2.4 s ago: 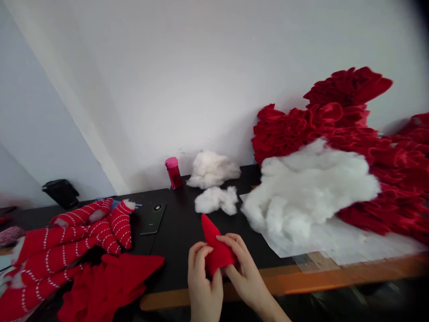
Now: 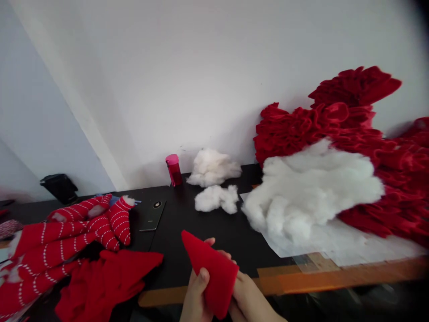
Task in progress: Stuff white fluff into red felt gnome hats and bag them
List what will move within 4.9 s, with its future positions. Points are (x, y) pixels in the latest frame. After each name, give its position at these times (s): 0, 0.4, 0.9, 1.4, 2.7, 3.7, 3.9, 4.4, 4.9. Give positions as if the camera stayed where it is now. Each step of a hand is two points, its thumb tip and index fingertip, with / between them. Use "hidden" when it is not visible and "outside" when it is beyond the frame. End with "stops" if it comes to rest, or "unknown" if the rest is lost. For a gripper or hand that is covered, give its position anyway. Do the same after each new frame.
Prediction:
red felt gnome hat: (214, 271) (218, 267) (224, 267) (204, 259) (221, 204) (231, 230) (225, 236) (228, 247) (230, 250)
left hand: (201, 266)/(211, 244) (203, 257)/(209, 243) (212, 256)/(213, 242) (193, 245)/(205, 242) (217, 193)/(224, 196) (222, 227)/(220, 219) (224, 237)/(218, 229) (223, 256)/(219, 249) (221, 253)/(218, 246)
right hand: (226, 296)/(204, 287) (226, 281)/(217, 264) (230, 264)/(230, 256) (238, 259)/(236, 249) (260, 183)/(256, 183) (241, 225)/(237, 227) (234, 233)/(235, 226) (240, 253)/(235, 242) (244, 262)/(238, 246)

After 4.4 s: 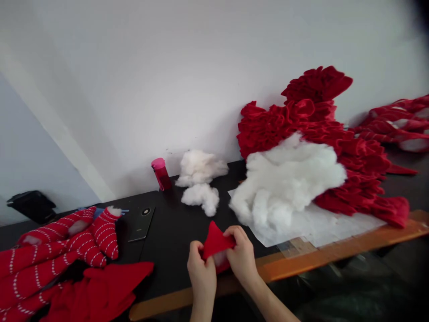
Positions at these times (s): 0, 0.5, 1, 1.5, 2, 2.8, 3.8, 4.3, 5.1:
red felt gnome hat: (217, 245) (219, 248) (217, 245) (216, 245) (210, 243) (210, 241) (206, 246) stops
left hand: (213, 255)/(208, 249) (211, 253)/(207, 246) (212, 255)/(209, 241) (207, 255)/(205, 245) (204, 257)/(208, 252) (202, 249)/(204, 240) (203, 255)/(202, 240) (198, 254)/(201, 248) (205, 255)/(197, 239)
right hand: (229, 250)/(223, 240) (233, 257)/(226, 243) (231, 257)/(222, 245) (232, 256)/(227, 241) (224, 242)/(221, 239) (225, 245)/(219, 236) (216, 254)/(209, 240) (226, 252)/(218, 244) (218, 253)/(213, 234)

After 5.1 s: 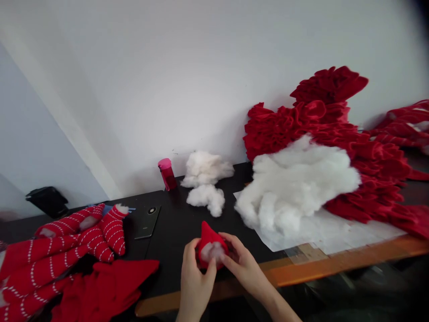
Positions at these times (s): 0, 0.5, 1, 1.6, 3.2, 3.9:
red felt gnome hat: (210, 246) (215, 246) (218, 245) (210, 254) outside hidden
left hand: (209, 254)/(202, 239) (205, 255)/(207, 247) (191, 245)/(199, 243) (203, 249)/(196, 234) unknown
right hand: (223, 253)/(218, 234) (230, 252)/(220, 240) (229, 241)/(225, 238) (224, 276)/(219, 252) outside (279, 247)/(280, 245)

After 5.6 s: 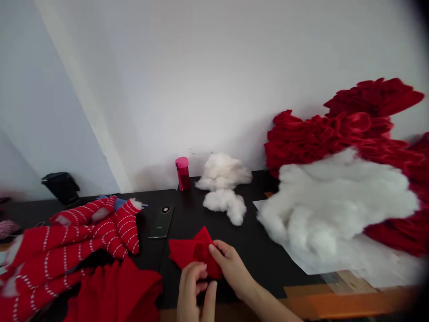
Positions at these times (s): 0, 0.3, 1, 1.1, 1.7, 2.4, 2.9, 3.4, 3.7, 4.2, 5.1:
red felt gnome hat: (204, 251) (202, 252) (214, 256) (219, 258) (223, 255) (223, 255) (223, 255) (222, 255) (236, 255) stops
red felt gnome hat: (182, 251) (188, 241) (165, 255) stops
small tuft of white fluff: hidden hidden hidden (238, 214) (240, 210) (262, 221) (271, 252) (268, 260) (252, 262) (268, 267) (276, 281)
left hand: (211, 273)/(208, 262) (211, 257)/(205, 253) (223, 259)/(218, 261) (220, 256)/(217, 261) (234, 230)/(235, 210) (254, 227)/(251, 219) (261, 259)/(262, 253) (223, 255)/(225, 250) (230, 256)/(231, 253) (248, 270)/(258, 261) (256, 273)/(256, 276)
right hand: (208, 245)/(205, 254) (212, 254)/(209, 259) (218, 261)/(221, 268) (224, 254)/(227, 263) (239, 218)/(233, 219) (262, 225)/(256, 224) (269, 249)/(260, 245) (257, 253)/(258, 258) (243, 258)/(242, 261) (260, 251)/(254, 267) (267, 278)/(259, 272)

